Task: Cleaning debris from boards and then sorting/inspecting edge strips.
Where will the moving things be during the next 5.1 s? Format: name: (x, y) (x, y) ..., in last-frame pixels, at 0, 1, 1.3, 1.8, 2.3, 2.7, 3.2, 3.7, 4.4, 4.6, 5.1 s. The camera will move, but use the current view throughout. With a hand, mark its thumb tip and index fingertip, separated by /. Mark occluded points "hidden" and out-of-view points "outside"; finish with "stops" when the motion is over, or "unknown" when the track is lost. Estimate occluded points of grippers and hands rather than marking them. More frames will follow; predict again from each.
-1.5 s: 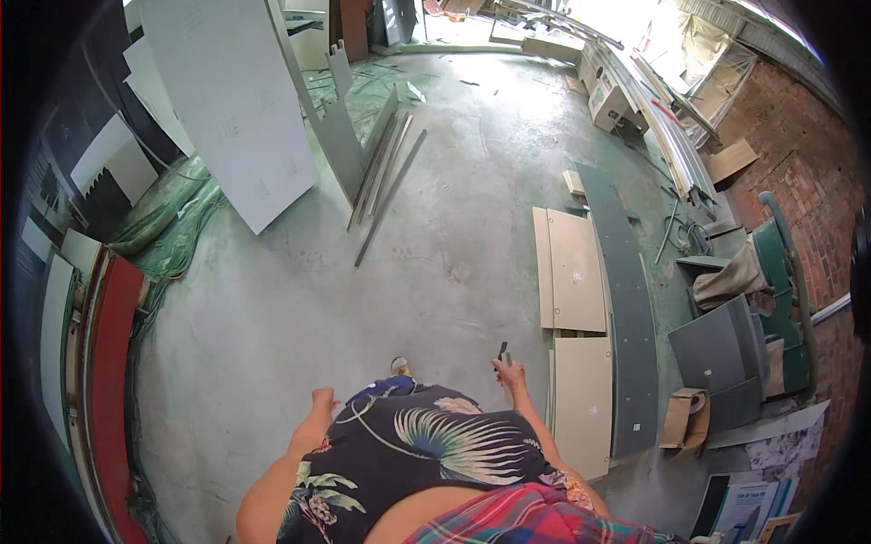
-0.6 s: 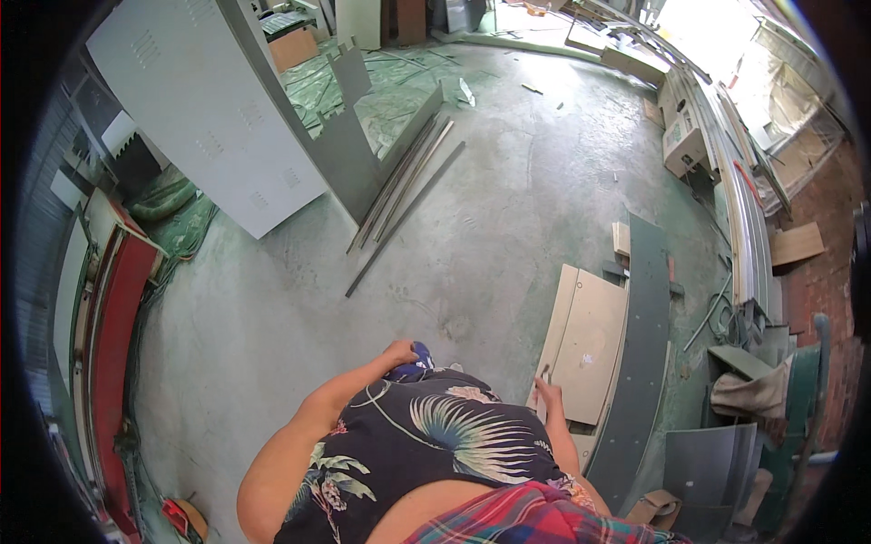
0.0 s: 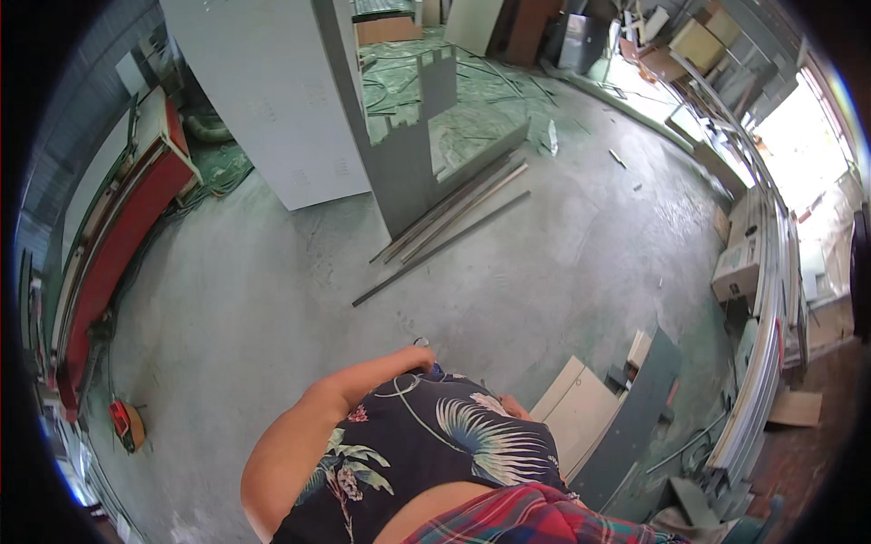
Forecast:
scraper blade and sanding block: (517, 409) (537, 300) (573, 274) (548, 279) (569, 269) (584, 237) (572, 229) (466, 240) (449, 240) (445, 226) (422, 231)
left hand: (425, 378)/(424, 372) (457, 328)/(453, 328) (490, 313)/(484, 313) (498, 336)/(495, 338) (507, 342)/(506, 345) (535, 325)/(536, 330) (570, 323)/(572, 327) (504, 285)/(501, 289) (467, 293)/(461, 292) (458, 293)/(452, 291) (463, 282)/(456, 278)
right hand: (484, 398)/(489, 399) (526, 303)/(532, 307) (557, 271)/(559, 281) (546, 287)/(552, 288) (562, 274)/(568, 281) (580, 236)/(586, 247) (559, 231)/(563, 241) (461, 243)/(461, 248) (452, 247)/(453, 245) (446, 236)/(444, 235) (427, 240)/(427, 232)

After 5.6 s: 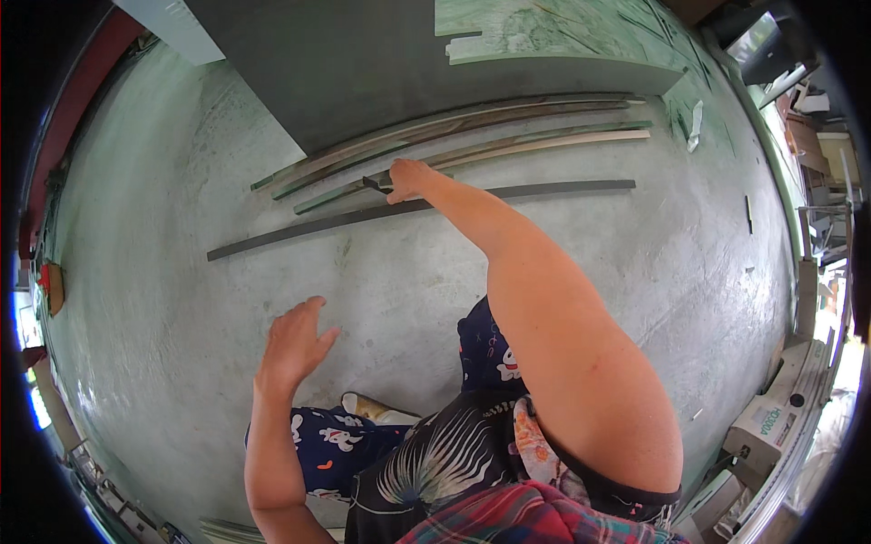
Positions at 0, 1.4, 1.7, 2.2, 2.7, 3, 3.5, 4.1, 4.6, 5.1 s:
scraper blade and sanding block: (381, 181) (399, 213) (434, 197) (474, 182) (497, 180) (538, 163) (477, 170) (454, 184) (580, 150) (409, 216)
gray edge strip with green-brown back: (449, 158) (363, 189) (371, 189) (320, 194) (312, 225) (318, 225) (301, 230) (313, 232) (322, 233) (304, 241)
left hand: (332, 335)/(319, 305) (234, 246)/(251, 236) (230, 250)/(247, 238) (136, 293)/(147, 280) (118, 348)/(131, 342) (122, 349)/(134, 343) (115, 373)/(120, 346) (112, 392)/(124, 372) stops
right hand: (392, 199)/(402, 182) (399, 223)/(406, 225) (437, 202)/(437, 216) (475, 184)/(473, 195) (493, 171)/(491, 184) (533, 151)/(531, 162) (486, 172)/(476, 169) (471, 192)/(460, 187) (564, 145)/(562, 148) (433, 224)/(421, 201)

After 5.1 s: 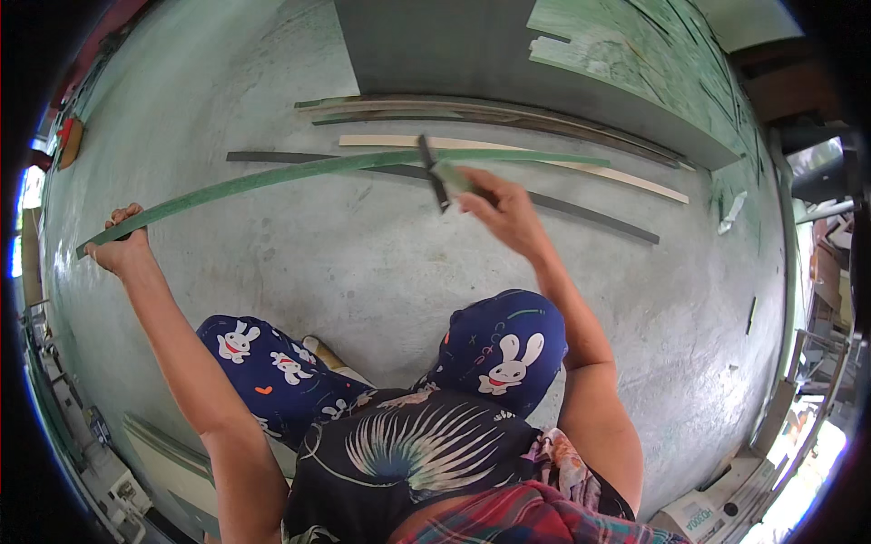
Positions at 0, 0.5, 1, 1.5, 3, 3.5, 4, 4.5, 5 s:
scraper blade and sanding block: (446, 178) (552, 191) (520, 168) (558, 182) (673, 156) hidden (546, 77) (511, 191) (401, 178)
gray edge strip with green-brown back: (333, 165) (327, 168) (334, 163) (331, 171) (360, 138) (275, 53) (45, 291) (172, 186) (213, 166)
left hand: (86, 249)/(107, 227) (94, 248)/(113, 227) (91, 249)/(102, 226) (94, 247)/(104, 241) (165, 188)/(183, 199) (324, 94)/(309, 55) (74, 160)/(93, 142) (148, 149)/(163, 157) (213, 142)/(220, 143)
right hand: (468, 194)/(463, 169) (558, 184)/(551, 181) (534, 166)/(522, 159) (560, 177)/(552, 172) (717, 181)/(680, 98) unknown

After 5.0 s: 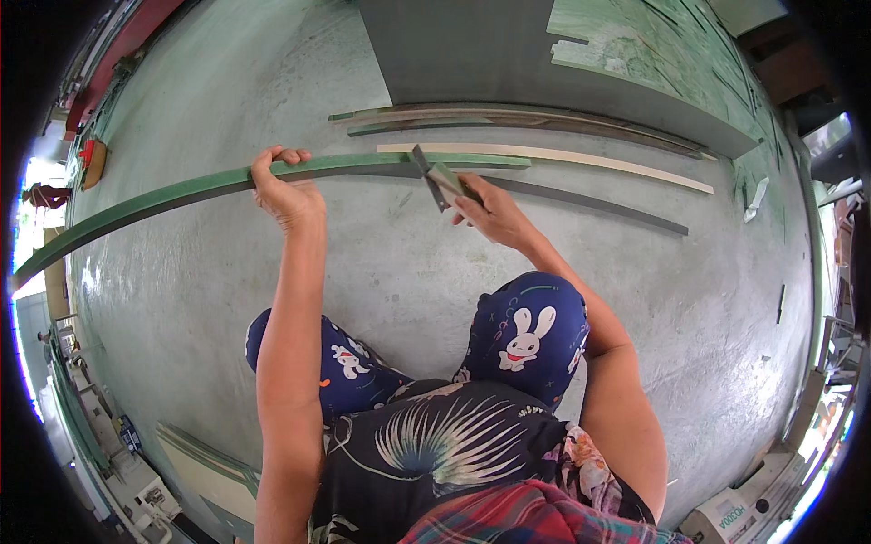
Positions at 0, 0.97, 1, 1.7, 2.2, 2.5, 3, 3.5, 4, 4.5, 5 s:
scraper blade and sanding block: (444, 182) (607, 184) (604, 179) (506, 188) (470, 170) (523, 186) (561, 182) (490, 211) (545, 209) (641, 215) (564, 174)
gray edge strip with green-brown back: (279, 170) (258, 183) (262, 184) (369, 261) (340, 258) (399, 257) stops
dark gray edge strip with green sides: (490, 180) (490, 180) (490, 180) (490, 180) (434, 173) (480, 192) (487, 198) (489, 186) (482, 185) (486, 187) (473, 166)
left hand: (266, 152)/(273, 154) (211, 171)/(217, 173) (217, 170)/(223, 173) (350, 249)/(358, 249) (335, 271)/(331, 279) (348, 214)/(354, 228) (310, 200)/(330, 195) (317, 180)/(333, 181) (320, 176)/(331, 178) (318, 178)/(332, 179) (268, 158)/(286, 153)
right hand: (463, 197)/(453, 183) (590, 183)/(592, 184) (587, 182)/(591, 182) (515, 209)/(517, 187) (482, 187)/(482, 172) (535, 206)/(540, 196) (571, 206)/(574, 201) (503, 226)/(504, 216) (548, 227)/(549, 216) (628, 229)/(639, 222) (562, 189)/(568, 176)

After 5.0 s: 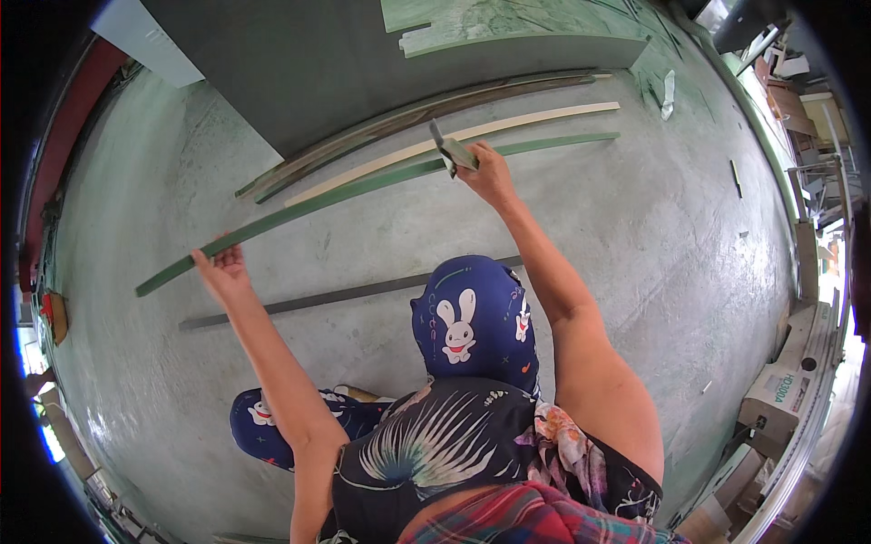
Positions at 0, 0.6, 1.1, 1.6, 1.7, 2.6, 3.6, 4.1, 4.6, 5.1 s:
scraper blade and sanding block: (455, 152) (386, 182) (415, 195) (523, 157) (545, 161) (409, 217) (551, 172) (500, 132) (460, 145) (586, 179)
dark gray edge strip with green sides: (374, 182) (299, 230) (282, 229) (275, 242) (277, 244) (248, 257) (245, 262) (299, 230) (390, 186) (520, 139)
left hand: (190, 254)/(205, 243) (205, 271)/(223, 249) (169, 295)/(184, 266) (145, 335)/(155, 305) (145, 338)/(155, 309) (154, 333)/(165, 294) (149, 336)/(160, 303) unknown
right hand: (459, 167)/(459, 153) (388, 204)/(388, 182) (426, 211)/(426, 202) (525, 168)/(523, 166) (538, 165)/(538, 165) (423, 224)/(422, 221) (546, 172)/(547, 175) (514, 147)/(511, 143) (460, 143)/(449, 125) (587, 164)/(586, 153)

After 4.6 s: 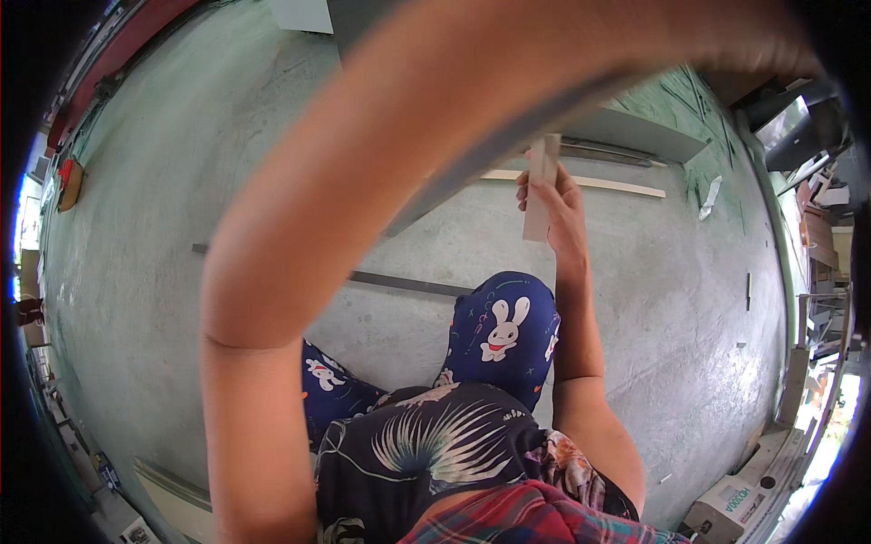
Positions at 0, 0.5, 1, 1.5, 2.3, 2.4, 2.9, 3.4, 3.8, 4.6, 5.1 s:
scraper blade and sanding block: (542, 184) (625, 250) (603, 265) (459, 249) (561, 227) (577, 230) (499, 224) (503, 231) (591, 240) (516, 259) (532, 265)
dark gray edge strip with green sides: (488, 193) (597, 195) (452, 221) (414, 237) (353, 245) (351, 245) (346, 219) (350, 218) (351, 221) (347, 249) (389, 267)
right hand: (544, 181)/(538, 164) (632, 238)/(633, 228) (600, 260)/(604, 253) (476, 264)/(473, 247) (560, 236)/(560, 230) (572, 236)/(573, 233) (511, 242)/(511, 229) (512, 249)/(509, 237) (583, 245)/(584, 244) (524, 280)/(524, 271) (529, 285)/(533, 276)

